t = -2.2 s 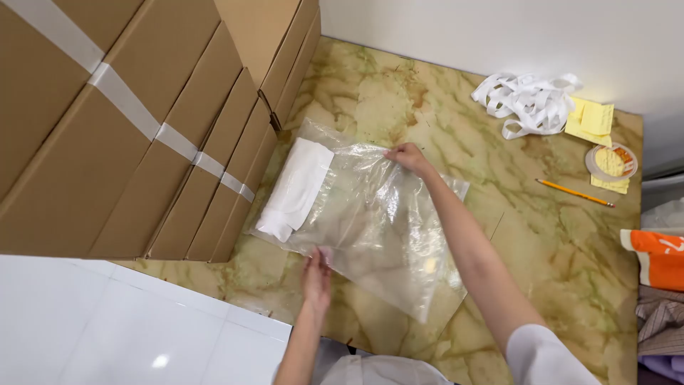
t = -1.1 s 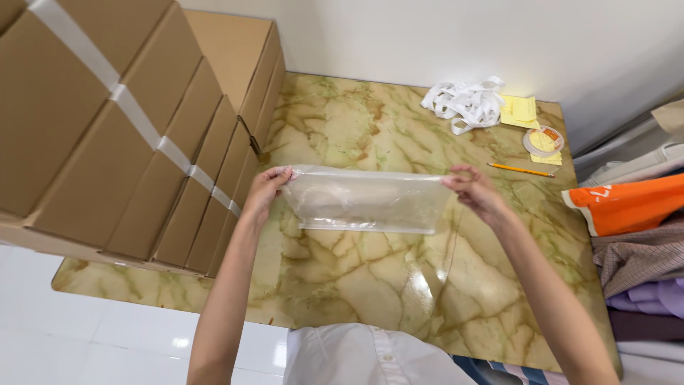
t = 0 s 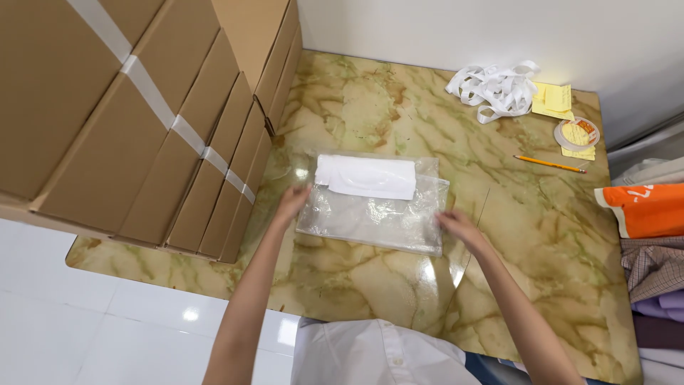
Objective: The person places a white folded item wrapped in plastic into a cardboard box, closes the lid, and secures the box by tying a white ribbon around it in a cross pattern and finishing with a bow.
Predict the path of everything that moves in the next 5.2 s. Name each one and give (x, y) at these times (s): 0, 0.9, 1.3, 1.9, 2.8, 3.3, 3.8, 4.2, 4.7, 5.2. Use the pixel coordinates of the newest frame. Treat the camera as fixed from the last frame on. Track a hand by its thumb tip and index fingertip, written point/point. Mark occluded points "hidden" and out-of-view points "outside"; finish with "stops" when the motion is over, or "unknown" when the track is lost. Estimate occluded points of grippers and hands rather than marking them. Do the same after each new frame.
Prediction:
white folded item in clear plastic bag: (371, 201) (382, 202) (376, 192) (376, 193) (382, 194) (372, 187) (303, 203) stops
brown cardboard box with hinged lid: (254, 34) (254, 34) (254, 34) (254, 34) (254, 34) (254, 34) (254, 34) (254, 34) (244, 7) (241, 16)
left hand: (314, 185)/(306, 188) (328, 187)/(313, 176) (369, 208)/(369, 193) (367, 211)/(367, 192) (372, 186)/(372, 149) (363, 183)/(344, 161) (291, 202)/(262, 184) (290, 113)/(284, 93) (260, 67)/(263, 69) (267, 74)/(269, 67)
right hand: (436, 213)/(439, 216) (437, 214)/(446, 200) (365, 210)/(366, 188) (365, 220)/(365, 199) (432, 195)/(451, 180) (452, 183)/(460, 177) (446, 191)/(461, 180) (459, 156)/(470, 150) (458, 116)/(462, 111) (455, 116)/(455, 113)

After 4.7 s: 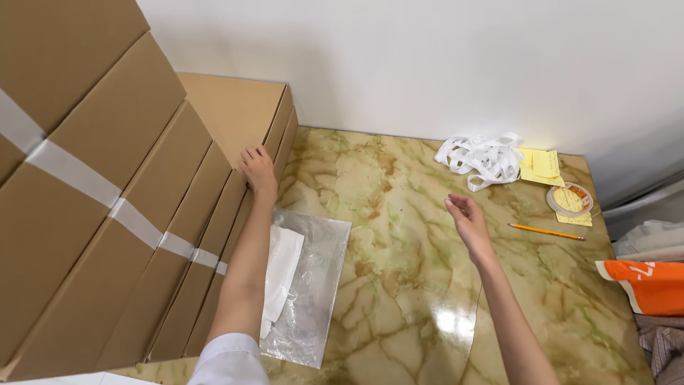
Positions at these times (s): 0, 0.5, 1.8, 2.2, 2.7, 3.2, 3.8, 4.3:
brown cardboard box with hinged lid: (235, 120) (235, 122) (423, 238) (432, 251) (437, 234) (442, 230) (447, 235) (452, 220)
left hand: (256, 154)/(258, 156) (263, 157)/(265, 151) (511, 288)/(504, 281) (460, 295)/(456, 274) (415, 289)/(413, 258) (420, 281)/(418, 251) (352, 241)/(359, 227) (373, 156)/(352, 137)
right hand: (447, 202)/(451, 194) (443, 203)/(444, 197) (514, 274)/(489, 269) (518, 282)/(509, 281) (526, 267)/(529, 271) (524, 282)/(527, 295) (560, 291)/(547, 297) (679, 218)/(624, 204)

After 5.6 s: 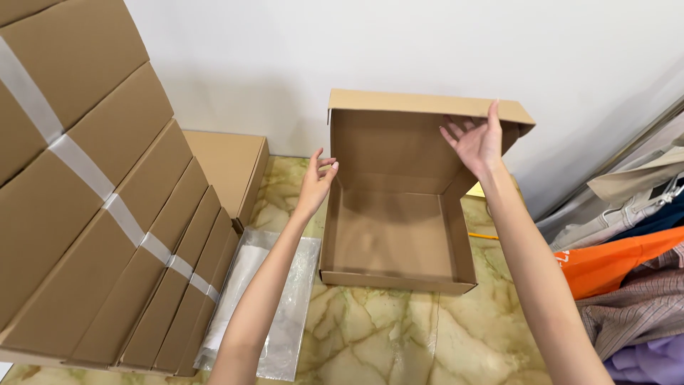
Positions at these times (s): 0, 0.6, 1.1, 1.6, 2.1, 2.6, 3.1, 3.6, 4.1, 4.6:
white folded item in clear plastic bag: (269, 305) (269, 305) (269, 305) (269, 305) (268, 295) (269, 294) (271, 299) (265, 268) (370, 274) (389, 253)
left hand: (335, 165)/(321, 149) (299, 170)/(290, 156) (295, 176)/(288, 162) (274, 230)/(265, 218) (262, 279)/(235, 264) (257, 279)/(234, 271) (266, 288)/(238, 278) (268, 264)/(251, 244) (353, 243)/(349, 230) (395, 248)/(406, 223)
right hand: (500, 97)/(473, 108) (435, 129)/(444, 112) (431, 132)/(436, 103) (432, 175)/(432, 165) (379, 273)/(377, 262) (378, 281)/(378, 281) (377, 283)/(375, 281) (411, 263)/(408, 261) (423, 241)/(410, 243) (427, 248)/(435, 248)

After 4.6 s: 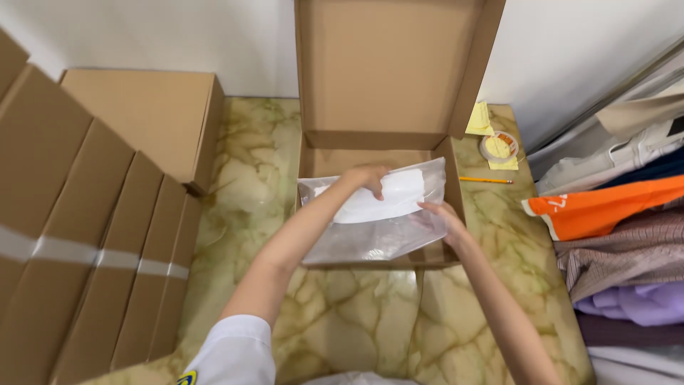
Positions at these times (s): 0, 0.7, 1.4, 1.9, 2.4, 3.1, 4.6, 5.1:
white folded item in clear plastic bag: (374, 211) (375, 188) (361, 191) (361, 191) hidden hidden hidden hidden
brown cardboard box with hinged lid: (379, 144) (379, 144) (373, 148) (360, 177) (356, 215) (353, 226) stops
left hand: (381, 200)/(393, 171) (358, 199)/(358, 191) (300, 124)/(295, 134) (285, 164)/(281, 168) (265, 193)/(272, 184) (232, 229)/(260, 223) (275, 247)/(276, 265) (271, 250)/(273, 268)
right hand: (416, 202)/(424, 198) (408, 183)/(424, 182) (447, 216)/(456, 188) (429, 215)/(434, 188) (459, 201)/(455, 185) (443, 246)/(451, 223) (437, 252)/(436, 252) (359, 273)/(369, 242)

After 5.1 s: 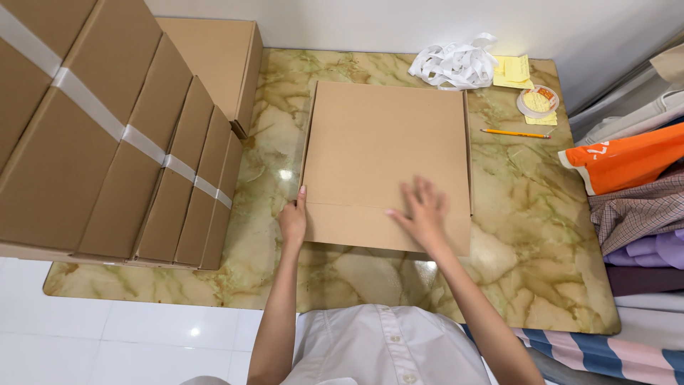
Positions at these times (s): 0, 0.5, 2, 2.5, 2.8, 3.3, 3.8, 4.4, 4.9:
brown cardboard box with hinged lid: (387, 166) (385, 155) (379, 149) (379, 152) (380, 158) stops
left hand: (304, 187)/(305, 208) (302, 188)/(303, 205) (349, 156)/(346, 141) (381, 98)/(374, 92) (385, 90)/(378, 100) (385, 87)/(379, 98) (387, 86)/(385, 87) (423, 90)/(429, 76) (413, 67)/(416, 72)
right hand: (390, 214)/(401, 185) (345, 220)/(328, 188) (457, 164)/(459, 166) (453, 109)/(457, 115) (437, 92)/(432, 85) (430, 90)/(429, 81) (430, 70)/(438, 46) (438, 67)/(436, 64) (426, 56)/(429, 55)

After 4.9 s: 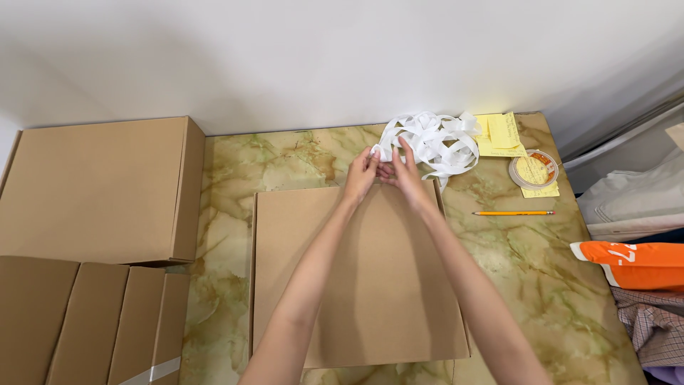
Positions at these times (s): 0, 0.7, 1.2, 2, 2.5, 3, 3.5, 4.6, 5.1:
white ribbon: (427, 145) (390, 137) (417, 135) (416, 136) (409, 149) (392, 198) (397, 298) (375, 310) (365, 277)
left hand: (381, 151)/(386, 155) (284, 159)/(280, 153) (410, 157)/(381, 121) (357, 131)/(356, 133) (302, 153)/(301, 155) (336, 198)/(342, 202) (360, 306)/(359, 309) (378, 332)/(375, 338) (284, 303)/(296, 296)
right hand: (395, 148)/(399, 138) (442, 112)/(436, 104) (412, 107)/(411, 96) (461, 106)/(465, 99) (475, 119)/(477, 115) (392, 192)/(393, 177) (430, 286)/(430, 269) (389, 335)/(383, 312) (442, 238)/(435, 232)

